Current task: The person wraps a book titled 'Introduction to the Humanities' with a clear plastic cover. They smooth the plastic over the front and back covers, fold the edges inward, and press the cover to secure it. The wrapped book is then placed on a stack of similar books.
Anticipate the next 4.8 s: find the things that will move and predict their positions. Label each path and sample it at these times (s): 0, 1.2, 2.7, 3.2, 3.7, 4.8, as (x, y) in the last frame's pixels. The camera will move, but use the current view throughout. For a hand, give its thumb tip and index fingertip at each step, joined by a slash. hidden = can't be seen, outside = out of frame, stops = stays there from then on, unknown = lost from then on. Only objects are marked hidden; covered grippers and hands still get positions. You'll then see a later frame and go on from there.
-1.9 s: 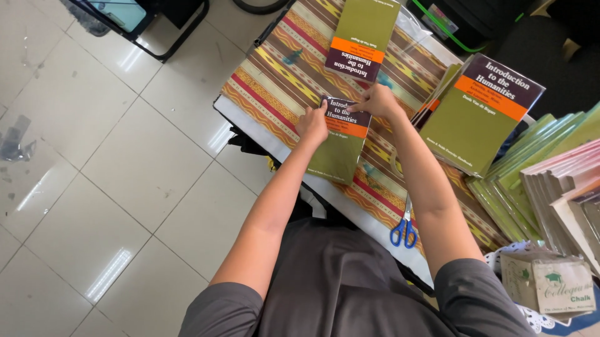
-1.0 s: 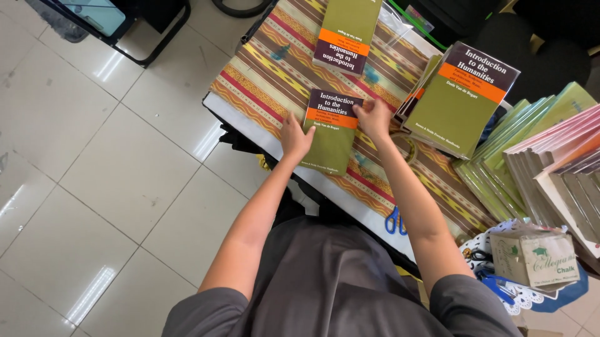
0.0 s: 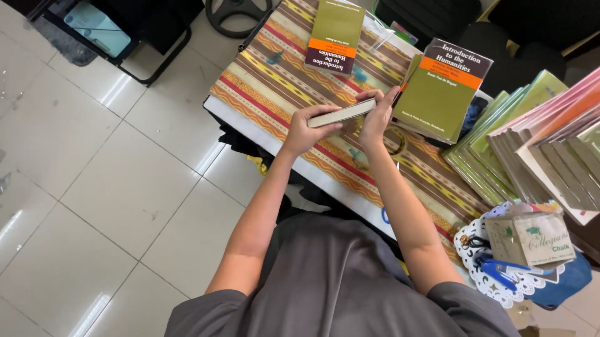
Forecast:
olive green Humanities book: (341, 114) (343, 149) (461, 123) (488, 105) (489, 105) (450, 100)
left hand: (342, 127)/(341, 111) (333, 165)/(328, 160) (406, 112)/(399, 100) (434, 110)/(415, 88) (437, 114)/(421, 105) (336, 111)/(335, 111)
right hand: (399, 91)/(362, 100) (384, 111)/(356, 122) (457, 125)/(444, 131) (457, 123)/(478, 117) (465, 124)/(480, 117) (354, 124)/(356, 121)

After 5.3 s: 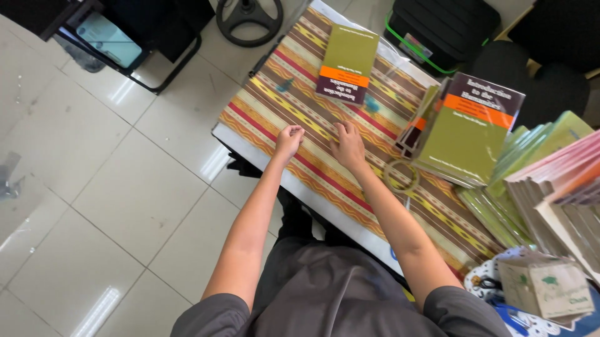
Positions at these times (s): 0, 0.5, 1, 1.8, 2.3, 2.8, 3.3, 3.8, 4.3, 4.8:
clear plastic sheet: (339, 70) (337, 79) (339, 92) (333, 89) (334, 86) (328, 84) (331, 83) (327, 83) (315, 86) (326, 85)
left hand: (303, 129)/(301, 128) (291, 118)/(293, 120) (281, 108)/(285, 109) (274, 115)/(277, 112) (271, 101)/(274, 92) (262, 77)/(279, 75) (238, 97)/(248, 95) (217, 132)/(217, 133) (203, 135)/(212, 135) (298, 135)/(298, 137)
right hand: (331, 140)/(335, 124) (333, 128)/(332, 122) (343, 152)/(342, 144) (354, 164)/(355, 162) (353, 163)/(355, 160) (337, 156)/(339, 153) (347, 155)/(348, 152) (350, 158)/(350, 155) (348, 159)/(345, 156) (341, 162)/(337, 157)

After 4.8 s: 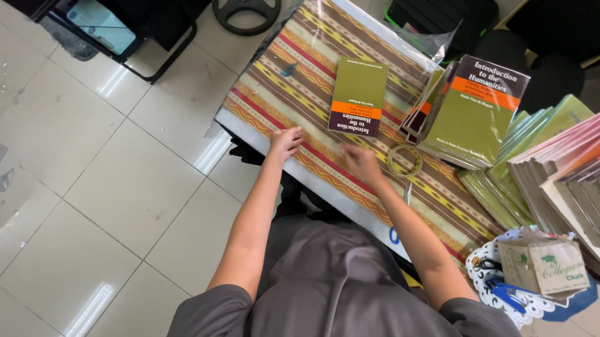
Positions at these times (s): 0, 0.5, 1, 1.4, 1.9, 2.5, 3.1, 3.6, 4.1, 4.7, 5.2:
olive green Humanities book: (358, 97) (350, 93) (342, 94) (341, 95) (339, 99) (318, 100) (305, 101) (312, 98) (315, 105) stops
clear plastic sheet: (326, 75) (324, 74) (323, 75) (321, 74) (321, 75) (308, 79) (307, 65) (316, 56) (336, 66) (338, 78) (349, 66)
left hand: (297, 127)/(296, 130) (302, 134)/(301, 134) (303, 131)/(301, 132) (323, 124)/(305, 103) (319, 121)/(301, 112) (291, 114)/(285, 101) (284, 119)/(278, 105) (298, 116)/(277, 97) (280, 109)/(276, 113) (290, 110)/(280, 94) (318, 93)/(313, 96)
right hand: (341, 156)/(338, 151) (350, 117)/(372, 111) (343, 120)/(359, 120) (341, 133)/(356, 128) (351, 139)/(352, 147) (373, 142)/(372, 151) (317, 86)/(319, 92) (297, 85)/(302, 86) (285, 88)/(290, 93) (382, 97)/(387, 88) (412, 64)/(430, 56)

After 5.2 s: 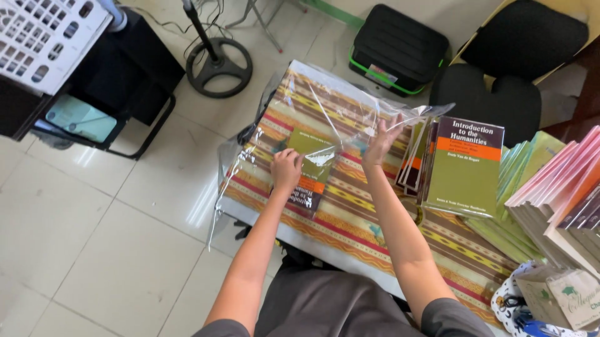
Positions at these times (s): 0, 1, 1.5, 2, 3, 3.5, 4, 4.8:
olive green Humanities book: (307, 168) (313, 166) (320, 168) stops
clear plastic sheet: (328, 131) (319, 120) (331, 125) (331, 123) (330, 122) (329, 122) (332, 130) (334, 121)
left hand: (303, 156)/(299, 158) (298, 161)/(290, 150) (293, 157)/(294, 151) (290, 157)/(293, 152) (292, 123)/(293, 126) (284, 122)/(284, 124) (287, 129)/(288, 129) (290, 132)/(291, 131)
right hand: (387, 122)/(402, 111) (326, 98)/(333, 94) (326, 106)/(330, 106) (344, 100)/(351, 93) (327, 139)/(340, 121) (335, 130)/(341, 124) (333, 120)/(324, 102) (350, 110)/(357, 93)

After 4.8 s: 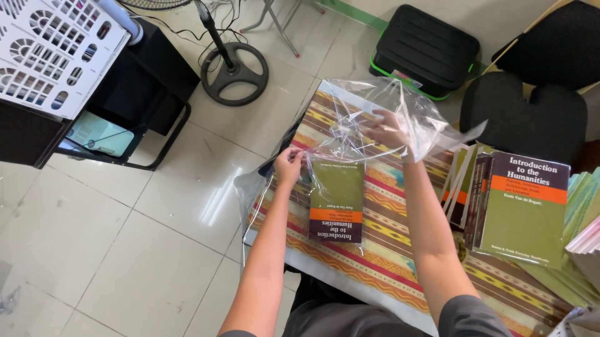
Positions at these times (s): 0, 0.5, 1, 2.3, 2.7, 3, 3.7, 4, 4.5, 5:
olive green Humanities book: (337, 201) (337, 201) (337, 201) (337, 201) (331, 200) (334, 211) (359, 273) stops
clear plastic sheet: (349, 145) (343, 145) (326, 130) (346, 144) (346, 152) (342, 154) (347, 172) (350, 168) stops
left hand: (302, 153)/(303, 152) (296, 153)/(298, 151) (310, 148)/(308, 147) (314, 188)/(298, 188) (304, 195)/(300, 192) (299, 198)/(301, 196) (343, 221)/(332, 220) (311, 219)/(306, 223) (306, 207)/(301, 211) (305, 209)/(306, 209)
right hand: (366, 132)/(374, 113) (403, 143)/(402, 132) (293, 94)/(294, 76) (333, 166)/(355, 144) (357, 177)/(371, 156) (351, 201)/(356, 181) (354, 216)/(349, 191) (349, 213)/(348, 195) (337, 250)/(351, 208) (330, 241)/(334, 215)

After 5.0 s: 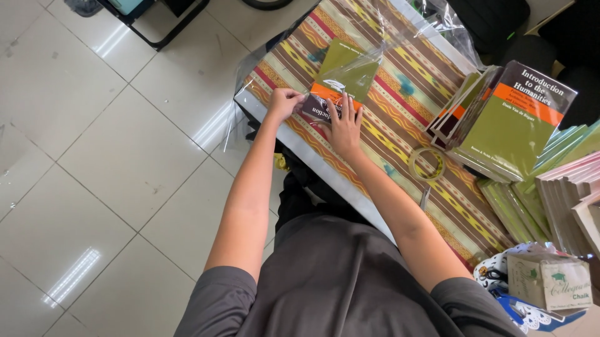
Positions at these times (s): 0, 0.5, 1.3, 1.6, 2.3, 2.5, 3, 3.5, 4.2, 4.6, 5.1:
left hand: (303, 96)/(304, 97) (298, 92)/(300, 94) (308, 85)/(310, 82) (309, 84)/(312, 79) (302, 87)/(307, 85) (298, 87)/(303, 88) (273, 83)/(277, 83) (301, 90)/(298, 89) (316, 89)/(317, 81) (314, 86)/(313, 88) (312, 87)/(311, 92)
right hand: (319, 125)/(331, 97) (329, 128)/(326, 111) (334, 130)/(326, 113) (336, 132)/(329, 110) (328, 120)/(336, 92) (326, 124)/(346, 89) (326, 127)/(336, 93) (324, 127)/(332, 96) (323, 127)/(328, 99) (326, 125)/(332, 100) (346, 113)/(365, 90)

